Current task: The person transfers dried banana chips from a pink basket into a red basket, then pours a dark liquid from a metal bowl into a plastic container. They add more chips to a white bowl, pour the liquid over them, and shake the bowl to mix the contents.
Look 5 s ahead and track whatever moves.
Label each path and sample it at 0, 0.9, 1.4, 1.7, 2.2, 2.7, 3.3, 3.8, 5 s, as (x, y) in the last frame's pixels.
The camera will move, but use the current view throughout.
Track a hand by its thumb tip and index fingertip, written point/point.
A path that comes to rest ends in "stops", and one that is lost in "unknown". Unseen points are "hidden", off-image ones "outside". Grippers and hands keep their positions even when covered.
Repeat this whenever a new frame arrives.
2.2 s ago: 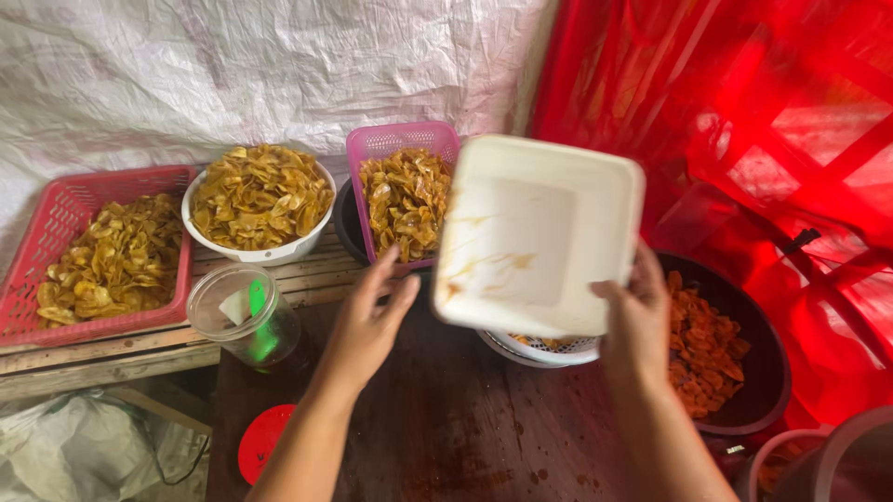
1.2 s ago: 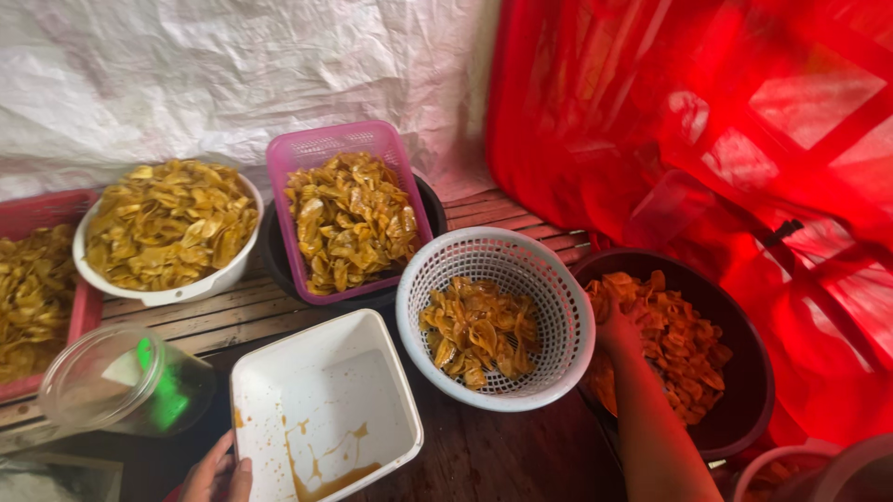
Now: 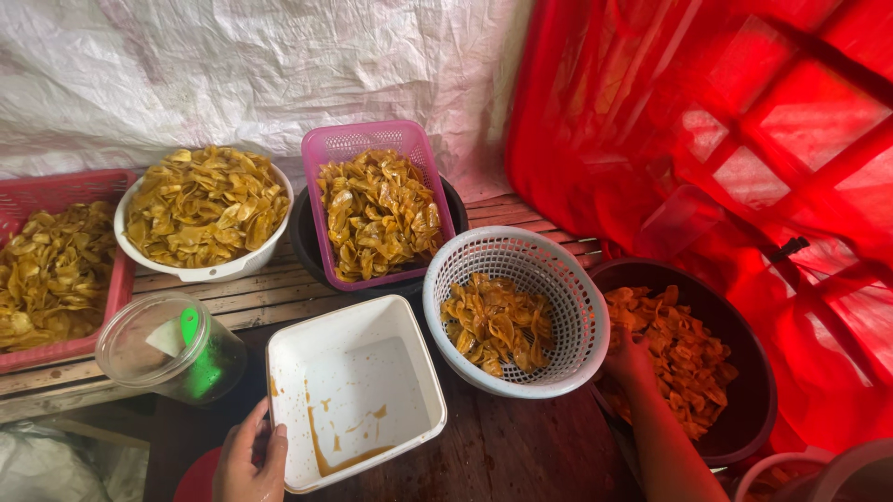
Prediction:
handful of banana chips: (624, 332) (663, 262) (354, 400) stops
right hand: (589, 356)/(620, 324) (668, 257)/(653, 244) (322, 427)/(338, 341) (388, 357)/(381, 338) (613, 365)/(634, 377) (587, 382)/(628, 351) (593, 393)/(619, 365) (594, 389)/(618, 364) (607, 363)/(639, 340)

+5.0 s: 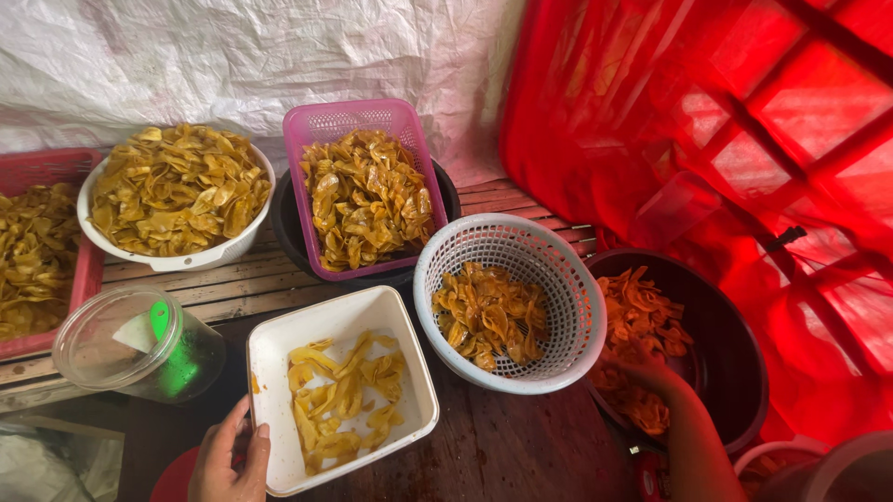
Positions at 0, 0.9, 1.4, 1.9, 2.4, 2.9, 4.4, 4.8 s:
white square plastic tub: (340, 389) (340, 388) (343, 390) (344, 385) (350, 389) (352, 404) stops
green measuring scoop: (169, 347) (169, 347) (169, 347) (169, 347) (169, 347) (169, 347) (212, 388) (200, 373)
clear plastic jar: (138, 346) (138, 346) (138, 346) (138, 346) (138, 346) (138, 346) (187, 384) (183, 384)
handful of banana chips: hidden (614, 356) (631, 353) (661, 359) (609, 291) (323, 451) hidden hidden
left hand: (266, 435)/(247, 401) (269, 435)/(252, 401) (270, 433)/(251, 400) (270, 434)/(253, 402) (263, 447)/(246, 414) outside (83, 402)/(91, 370) (82, 404)/(89, 372)
right hand: (605, 359)/(636, 335) (584, 371)/(614, 336) (629, 349)/(637, 341) (671, 341)/(676, 335) (618, 267)/(610, 235) (330, 392)/(336, 355) (195, 407)/(196, 403) (179, 405)/(181, 393)

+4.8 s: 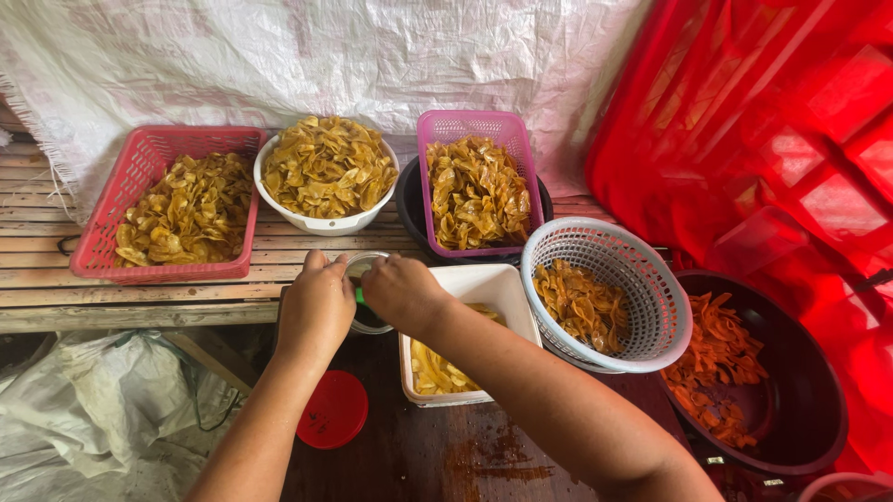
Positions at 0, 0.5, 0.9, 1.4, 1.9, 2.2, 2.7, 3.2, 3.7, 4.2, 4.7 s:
green measuring scoop: (361, 294) (379, 293) (413, 291) (500, 316) (450, 274) (368, 290) (380, 293) (423, 286) (517, 324) (398, 262) (336, 307)
clear plastic jar: (366, 293) (371, 293) (370, 294) (371, 295) (371, 298) (373, 294) (374, 296) (371, 295) (375, 293) (368, 294) (346, 292)
left hand: (345, 276)/(346, 259) (347, 274)/(346, 259) (348, 273)/(347, 258) (349, 273)/(348, 257) (349, 274)/(348, 257) (351, 274)/(350, 257) (349, 274)/(348, 256) (349, 269)/(349, 253) (350, 268)/(350, 252) (337, 267)/(335, 254) (309, 260)/(304, 245)
right hand: (386, 295)/(385, 288) (412, 284)/(410, 289) (470, 289)/(459, 295) (550, 320)/(541, 310) (519, 278)/(509, 269) (396, 298)/(389, 294) (400, 278)/(394, 272) (494, 275)/(483, 277) (567, 358)/(547, 332) (453, 273)/(442, 262) (534, 337)/(546, 320)

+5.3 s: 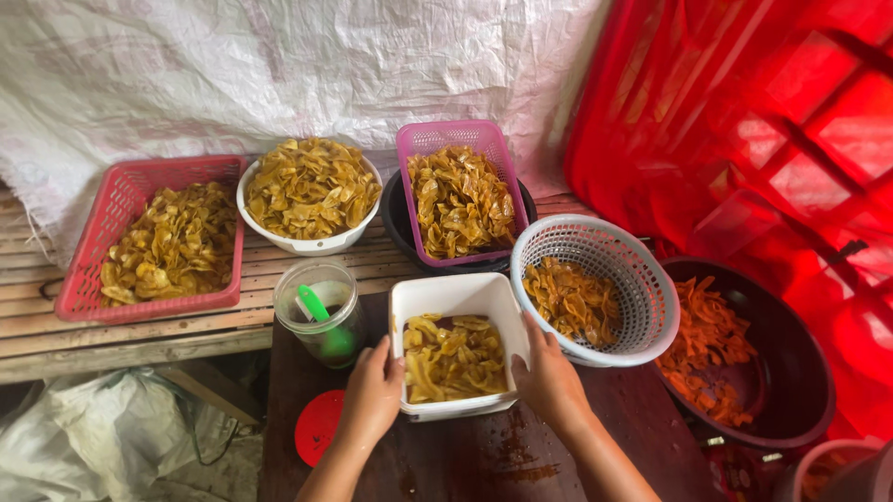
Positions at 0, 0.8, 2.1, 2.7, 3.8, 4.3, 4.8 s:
white square plastic tub: (458, 346) (458, 318) (450, 325) (455, 326) (459, 321) (454, 312) (453, 303)
left hand: (401, 358)/(390, 335) (398, 355)/(389, 334) (390, 358)/(387, 338) (386, 353)/(383, 331) (388, 350)/(382, 330) (388, 339)/(380, 319) (390, 328)/(383, 309)
right hand: (516, 358)/(529, 310) (538, 343)/(540, 297) (526, 353)/(519, 313) (530, 348)/(527, 305) (534, 342)/(534, 300) (531, 340)/(532, 301) (528, 328)/(528, 284)

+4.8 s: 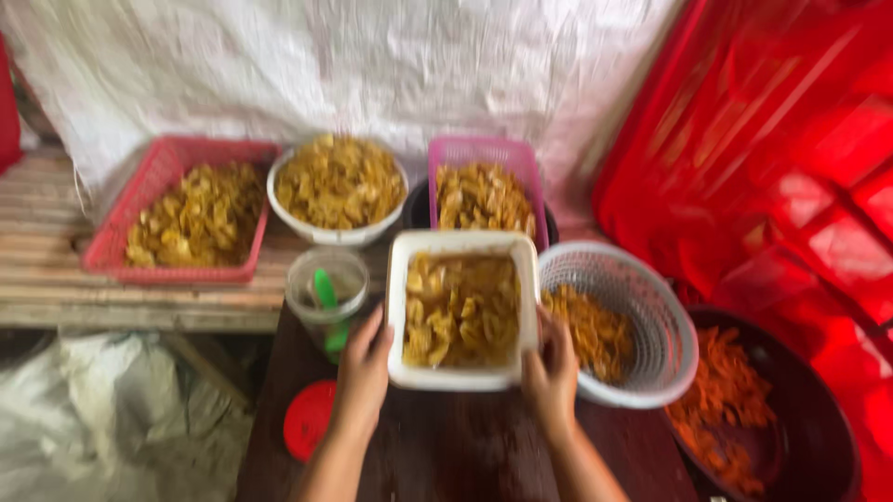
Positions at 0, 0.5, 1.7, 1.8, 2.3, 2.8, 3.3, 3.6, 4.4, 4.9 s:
white square plastic tub: (462, 310) (464, 299) (470, 306) (462, 300) (460, 288) (459, 302) (466, 295) (460, 305) (457, 312) (458, 319)
left hand: (396, 324)/(392, 304) (395, 312)/(390, 294) (397, 312)/(396, 295) (399, 331)/(407, 321) (392, 323)/(394, 309) (392, 329)/(393, 316) (393, 318)/(393, 304) (393, 326)/(393, 311) (390, 326)/(389, 308) (391, 337)/(387, 318)
right hand: (534, 346)/(541, 301) (535, 337)/(542, 296) (543, 328)/(552, 284) (527, 341)/(527, 301) (531, 338)/(533, 296) (530, 349)/(529, 308) (533, 338)/(537, 295) (526, 344)/(526, 307) stops

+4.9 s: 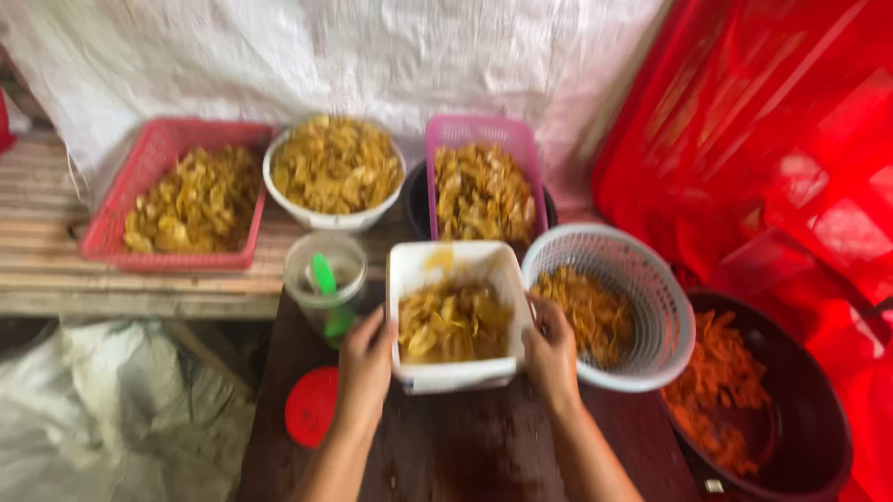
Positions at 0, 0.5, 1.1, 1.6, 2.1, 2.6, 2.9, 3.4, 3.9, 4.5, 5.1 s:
left hand: (392, 334)/(388, 316) (389, 331)/(385, 315) (388, 319)/(384, 300) (389, 319)/(384, 302) (390, 313)/(391, 298) (389, 317)/(390, 301) (390, 321)/(389, 303) (393, 326)/(392, 312) (394, 331)/(392, 314) (393, 336)/(394, 326) (392, 339)/(391, 322)
right hand: (527, 344)/(526, 308) (522, 348)/(520, 310) (533, 337)/(536, 290) (534, 340)/(538, 295) (536, 333)/(538, 289) (530, 337)/(535, 293) (538, 339)/(545, 292) (539, 345)/(546, 301) (537, 346)/(543, 303) (531, 354)/(537, 311) (525, 362)/(526, 322)

